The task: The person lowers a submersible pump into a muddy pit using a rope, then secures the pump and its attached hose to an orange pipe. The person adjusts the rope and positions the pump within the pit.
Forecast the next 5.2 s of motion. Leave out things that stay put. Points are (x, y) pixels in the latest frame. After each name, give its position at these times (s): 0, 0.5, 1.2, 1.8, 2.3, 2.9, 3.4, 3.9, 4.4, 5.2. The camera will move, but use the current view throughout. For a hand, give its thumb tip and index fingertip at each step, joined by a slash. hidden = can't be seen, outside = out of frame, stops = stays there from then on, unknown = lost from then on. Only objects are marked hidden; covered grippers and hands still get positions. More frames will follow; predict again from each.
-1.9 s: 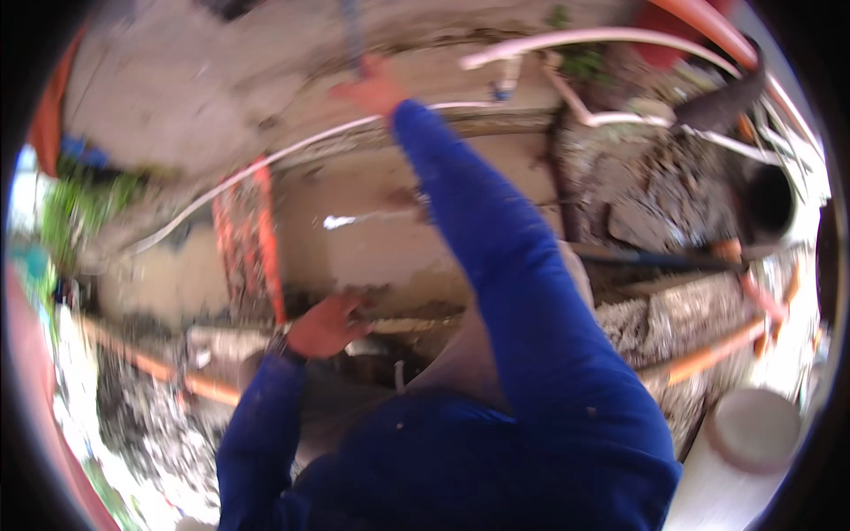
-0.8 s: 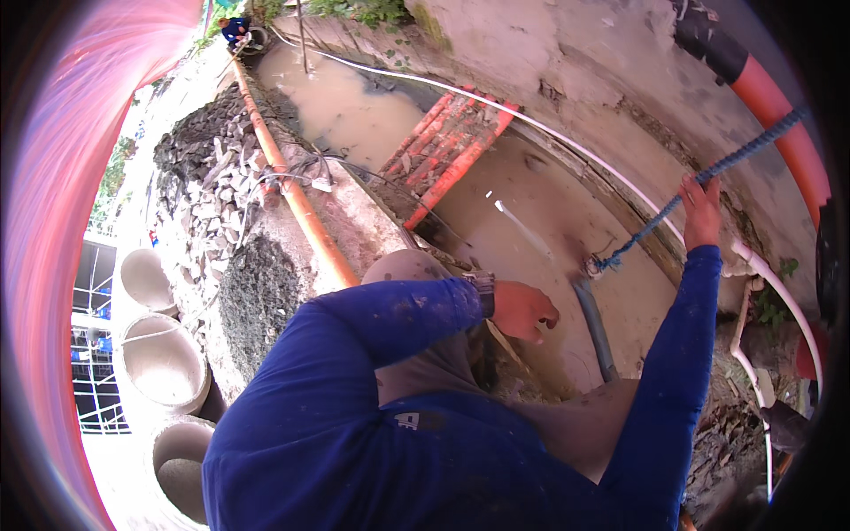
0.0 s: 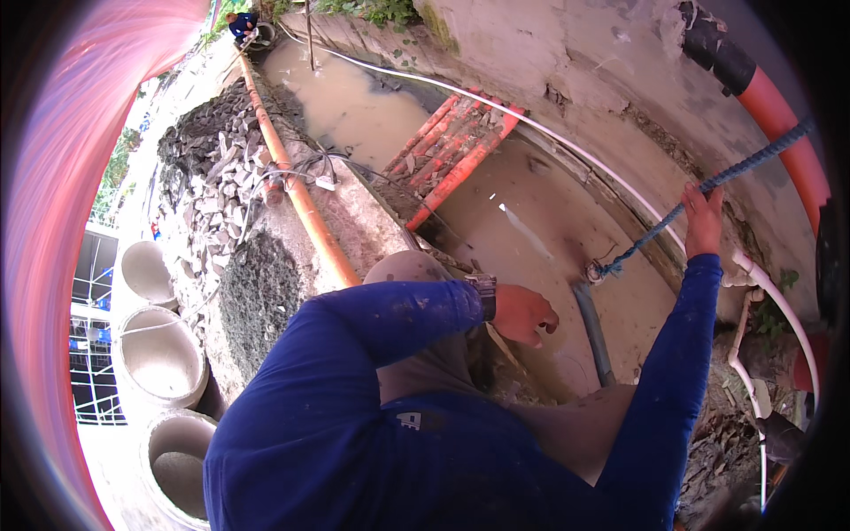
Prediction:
blue twisted rope: (695, 194) (696, 193) (728, 231) (740, 250) (740, 251) (740, 251) (740, 251) (740, 251) (740, 251) (717, 156)
gray pump hose: (595, 336) (595, 336) (595, 336) (595, 336) (595, 336) (595, 336) (595, 336) (595, 336) (595, 336) (613, 352)
left hand: (536, 346)/(547, 330) (536, 346)/(546, 331) (553, 354)/(568, 338) (569, 364)/(581, 349) (583, 375)/(597, 360) (593, 454)/(616, 428) (574, 461)/(594, 431) (577, 437)/(586, 411) (679, 259)/(678, 234) (668, 191)/(665, 195)
right hand: (692, 184)/(709, 173) (692, 185)/(708, 174) (713, 218)/(724, 216) (720, 235)/(729, 223) (736, 229)/(750, 223) unknown

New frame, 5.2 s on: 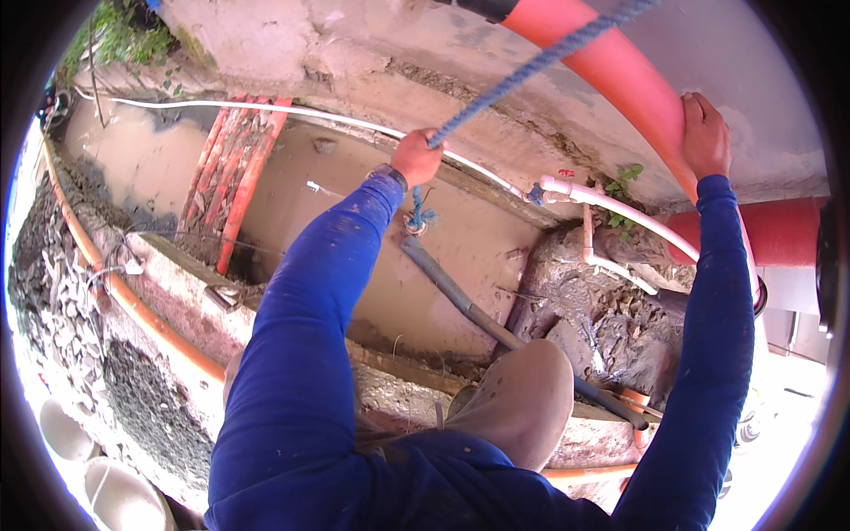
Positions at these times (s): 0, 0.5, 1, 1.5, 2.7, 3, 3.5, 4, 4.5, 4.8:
blue twisted rope: (475, 109) (325, 198) (377, 303) (328, 205) (517, 196) (525, 187) (558, 174) stops
submersible pump: (413, 227) (398, 246) (373, 283) (364, 275) (403, 253) (412, 248) (418, 237) stops
gray pump hose: (458, 297) (449, 307) (436, 319) (433, 314) (450, 300) (450, 296) (442, 288) stops
left hand: (445, 142)/(442, 147) (341, 144)/(345, 145) (351, 183)/(352, 190) (335, 145)/(328, 150) (496, 197)/(483, 197) (490, 197)/(482, 197) (424, 262)/(422, 238) (465, 454)/(470, 423) (471, 470)/(474, 437) (470, 473)/(475, 438)
right hand: (689, 95)/(689, 93) (684, 89)/(681, 85) (681, 86)/(678, 79) (674, 84)/(674, 80) (689, 95)/(689, 86) (697, 104)/(688, 104) (680, 92)/(680, 95) (678, 92)/(677, 88) (684, 95)/(683, 91) (682, 96)/(681, 97)

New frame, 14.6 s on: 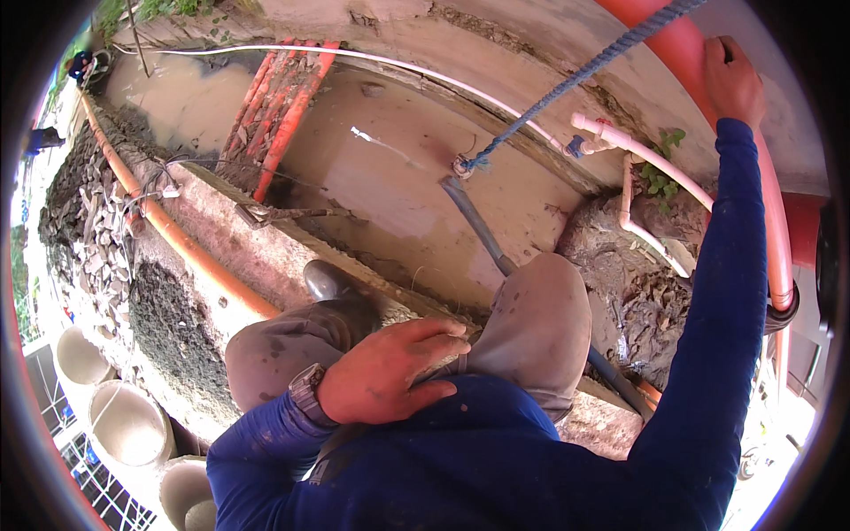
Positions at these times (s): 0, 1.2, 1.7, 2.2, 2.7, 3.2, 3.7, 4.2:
right hand: (713, 38)/(717, 37) (714, 39)/(719, 38) (715, 39)/(720, 38) (718, 42)/(723, 41) (720, 48)/(723, 46) (721, 50)/(723, 54) (718, 47)/(722, 44) (717, 43)/(723, 40)

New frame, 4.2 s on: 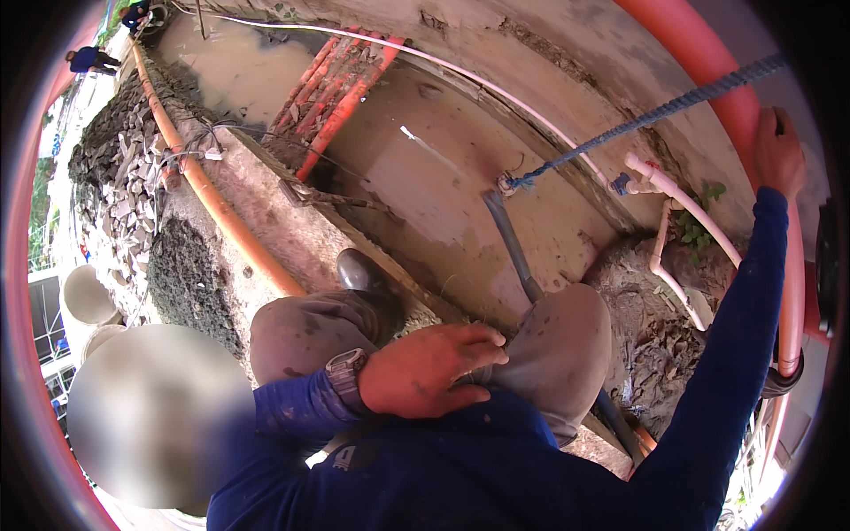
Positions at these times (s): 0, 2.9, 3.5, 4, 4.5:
muddy shovel: (337, 200) (387, 156) (395, 162) (429, 145) (367, 151)
left hand: (479, 396)/(502, 357) (377, 140)/(373, 139) (380, 147)/(376, 142) (385, 133)/(380, 130) (346, 139)/(342, 135)

